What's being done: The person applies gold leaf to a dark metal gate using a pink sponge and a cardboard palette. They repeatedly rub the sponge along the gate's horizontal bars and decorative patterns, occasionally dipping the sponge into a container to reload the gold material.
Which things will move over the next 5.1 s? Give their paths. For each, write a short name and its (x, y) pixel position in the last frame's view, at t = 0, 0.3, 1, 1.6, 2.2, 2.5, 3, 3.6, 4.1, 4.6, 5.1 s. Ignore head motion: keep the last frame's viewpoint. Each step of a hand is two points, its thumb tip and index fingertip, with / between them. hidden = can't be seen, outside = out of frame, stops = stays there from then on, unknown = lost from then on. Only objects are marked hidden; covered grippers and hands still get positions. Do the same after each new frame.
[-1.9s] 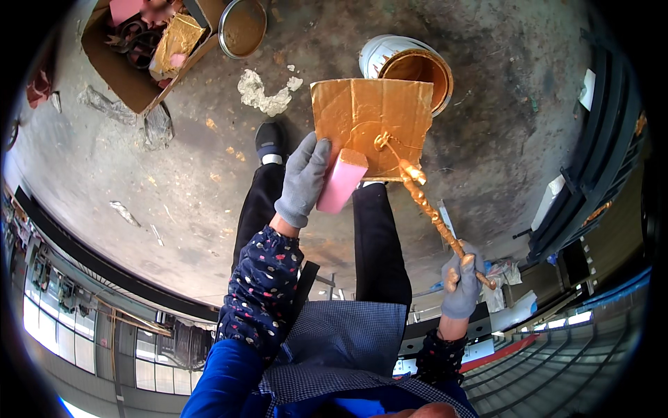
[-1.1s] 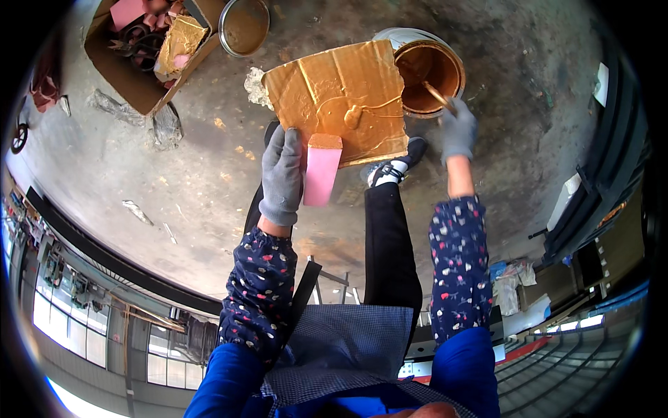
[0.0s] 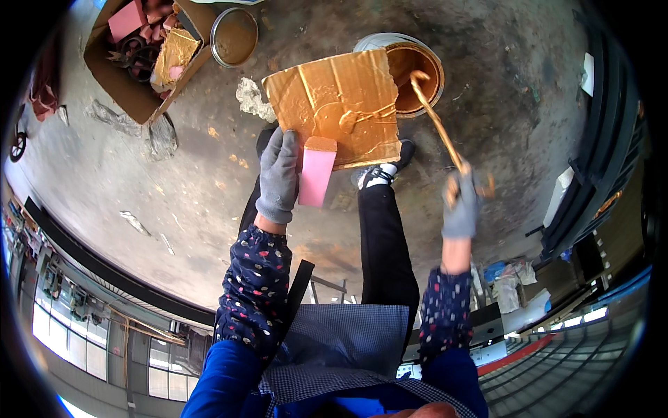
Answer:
gold-coated cardboard palette: (336, 110) (336, 102) (542, 361) (584, 241) (542, 248) (537, 250) (550, 328) (528, 337) (512, 342) (508, 347) (494, 348)
pink sponge block: (316, 172) (310, 174) outside (558, 309) (511, 278) (511, 279) (520, 343) (500, 356) (500, 353) (502, 355) (484, 357)
gold-coated stirring stick: (443, 134) (417, 95) hidden hidden hidden hidden hidden hidden hidden hidden hidden
left hand: (288, 133)/(301, 122) (288, 134)/(305, 129) (510, 413)/(495, 397) (596, 223)/(588, 213) (558, 239)/(552, 234) (552, 241)/(547, 237) (564, 324)/(559, 319) (538, 337)/(536, 332) (521, 341)/(519, 337) (516, 346)/(514, 343) (500, 348)/(499, 346)
right hand: (466, 167)/(454, 163) (431, 132)/(422, 135) outside (540, 310)/(554, 319) (514, 271)/(510, 284) (515, 275)/(513, 277) (516, 347)/(520, 342) (504, 354)/(501, 354) (503, 351)/(500, 354) (504, 353)/(502, 356) (486, 356)/(483, 358)

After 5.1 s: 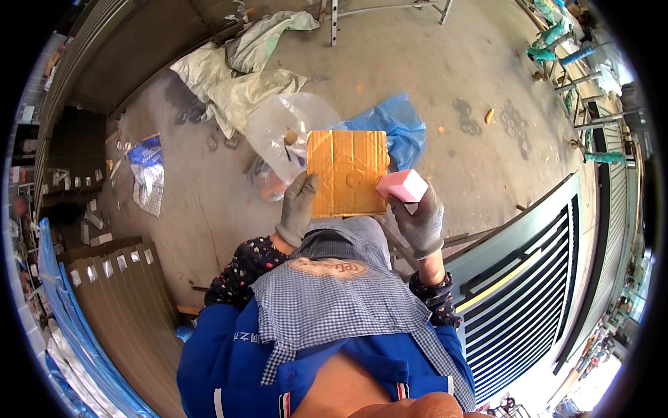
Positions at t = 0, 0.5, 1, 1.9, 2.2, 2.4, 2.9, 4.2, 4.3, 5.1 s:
gold-coated cardboard palette: (347, 172) (405, 89) (393, 16) outside outside outside outside outside outside outside
pink sponge block: (402, 186) (438, 98) (410, 8) outside outside outside outside outside outside outside
left hand: (315, 175)/(322, 184) (377, 88)/(386, 95) (370, 15)/(377, 19) outside outside outside outside outside outside outside
right hand: (391, 195)/(402, 180) (431, 104)/(440, 88) (405, 14)/(410, 4) outside outside outside outside outside outside outside

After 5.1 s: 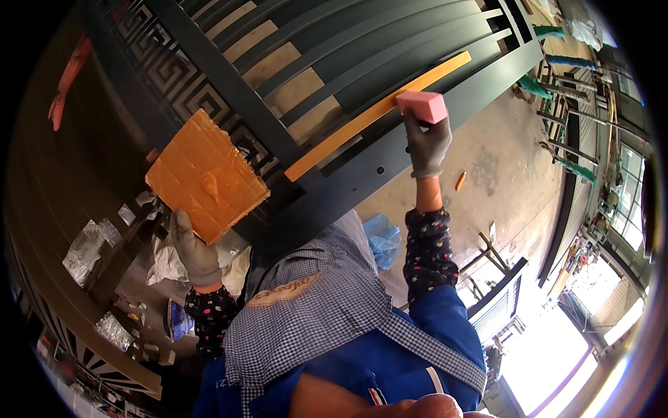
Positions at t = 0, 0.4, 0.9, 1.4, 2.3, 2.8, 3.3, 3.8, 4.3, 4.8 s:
gold-coated cardboard palette: (207, 178) (201, 181) (195, 186) (193, 191) (189, 199) (188, 204) (190, 202) (189, 202) (192, 200) (200, 196)
pink sponge block: (422, 106) (365, 149) (389, 124) (311, 196) (360, 152) (295, 209) (290, 213) (320, 185) (380, 155) (397, 124)
left hand: (178, 215)/(187, 196) (177, 218)/(184, 200) (178, 221)/(179, 204) (175, 225)/(174, 207) (177, 231)/(173, 214) (178, 236)/(172, 218) (181, 233)/(172, 217) (182, 233)/(172, 217) (191, 235)/(173, 218) (197, 230)/(180, 214)
right hand: (402, 113)/(413, 103) (353, 154)/(365, 138) (372, 129)/(389, 118) (308, 195)/(311, 178) (343, 160)/(359, 147) (291, 210)/(292, 195) (287, 212)/(294, 197) (304, 191)/(315, 177) (359, 161)/(372, 148) (383, 131)/(392, 120)

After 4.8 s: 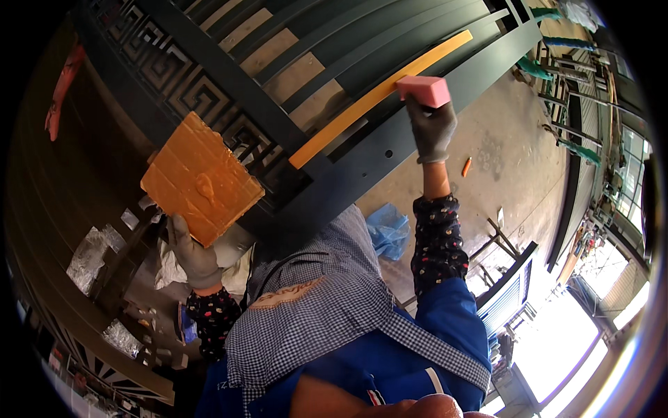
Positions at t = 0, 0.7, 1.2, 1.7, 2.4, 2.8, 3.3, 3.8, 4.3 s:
gold-coated cardboard palette: (200, 180) (202, 185) (193, 195) (194, 206) (334, 154) (401, 152) (443, 132) (440, 69) (345, 49)
pink sponge block: (424, 90) (407, 90) (315, 175) (289, 208) (442, 110) (456, 132) (488, 122) (501, 68) (477, 50)
left hand: (198, 221)/(176, 203) (181, 224)/(186, 204) (188, 232)/(175, 215) (194, 244)/(177, 230) (335, 200)/(316, 186) (398, 190)/(387, 169) (446, 168)/(435, 149) (440, 101)/(426, 89) (326, 79)/(320, 73)
right hand: (409, 98)/(418, 87) (390, 96)/(408, 85) (306, 179)/(314, 161) (289, 215)/(287, 191) (433, 137)/(426, 108) (453, 148)/(447, 128) (487, 135)/(482, 118) (499, 81)/(495, 68) (467, 55)/(471, 48)

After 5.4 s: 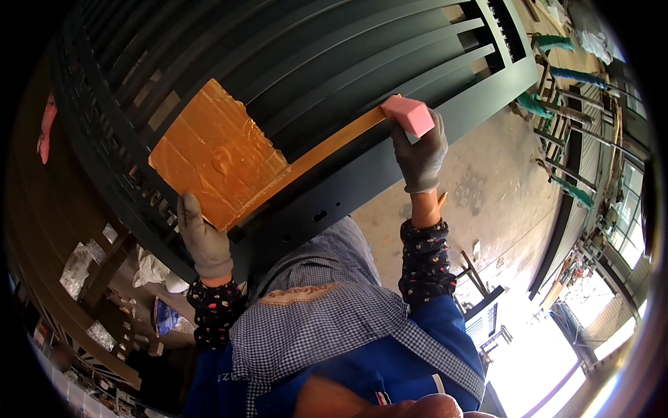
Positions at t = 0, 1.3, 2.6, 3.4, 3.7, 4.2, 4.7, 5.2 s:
gold-coated cardboard palette: (218, 156) (215, 159) (211, 161) (278, 181) (304, 187) (305, 193) (263, 206) (199, 233)
pink sponge block: (408, 115) (365, 153) (320, 190) (371, 212) (356, 218) (350, 230) (398, 202) (410, 142)
left hand: (181, 198)/(194, 174) (183, 202)/(193, 182) (180, 204)/(196, 184) (244, 212)/(254, 195) (272, 218)/(280, 197) (278, 226)/(285, 204) (236, 243)/(244, 221) (176, 271)/(188, 249)
right hand: (397, 120)/(415, 105) (352, 156)/(367, 139) (310, 195)/(321, 175) (346, 219)/(361, 200) (341, 224)/(349, 207) (346, 240)/(347, 222) (385, 213)/(384, 192) (397, 144)/(410, 133)

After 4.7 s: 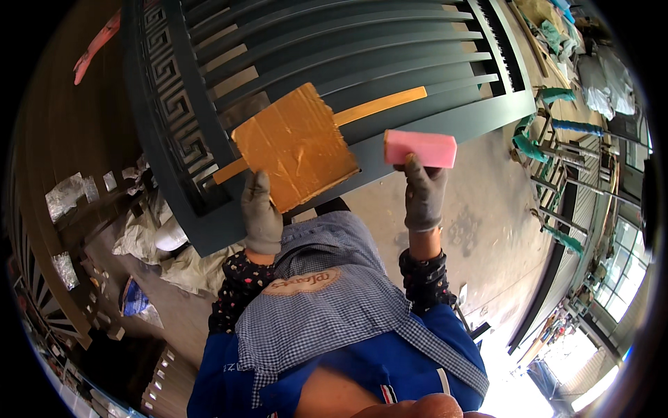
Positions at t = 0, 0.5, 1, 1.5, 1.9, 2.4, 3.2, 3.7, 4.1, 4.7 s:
gold-coated cardboard palette: (295, 148) (221, 165) (216, 143) (212, 140) (207, 142) (203, 139) (198, 141) (197, 141) (196, 145) (188, 146)
pink sponge block: (420, 149) (427, 123) (426, 110) (369, 133) (431, 109) (353, 139) (367, 137) (367, 138) (349, 140) (353, 138)
left hand: (259, 175)/(270, 163) (184, 194)/(201, 181) (177, 170)/(195, 158) (174, 166)/(190, 154) (169, 168)/(185, 155) (163, 163)/(181, 151) (157, 164)/(177, 154) (160, 165)/(176, 154) (163, 168)/(175, 158) (161, 173)/(167, 158)
right hand: (409, 155)/(408, 144) (417, 122)/(427, 118) (412, 111)/(423, 109) (357, 138)/(367, 125) (416, 109)/(429, 109) (338, 141)/(354, 129) (348, 140)/(367, 129) (351, 142)/(364, 130) (335, 142)/(349, 133) (338, 140)/(356, 132)

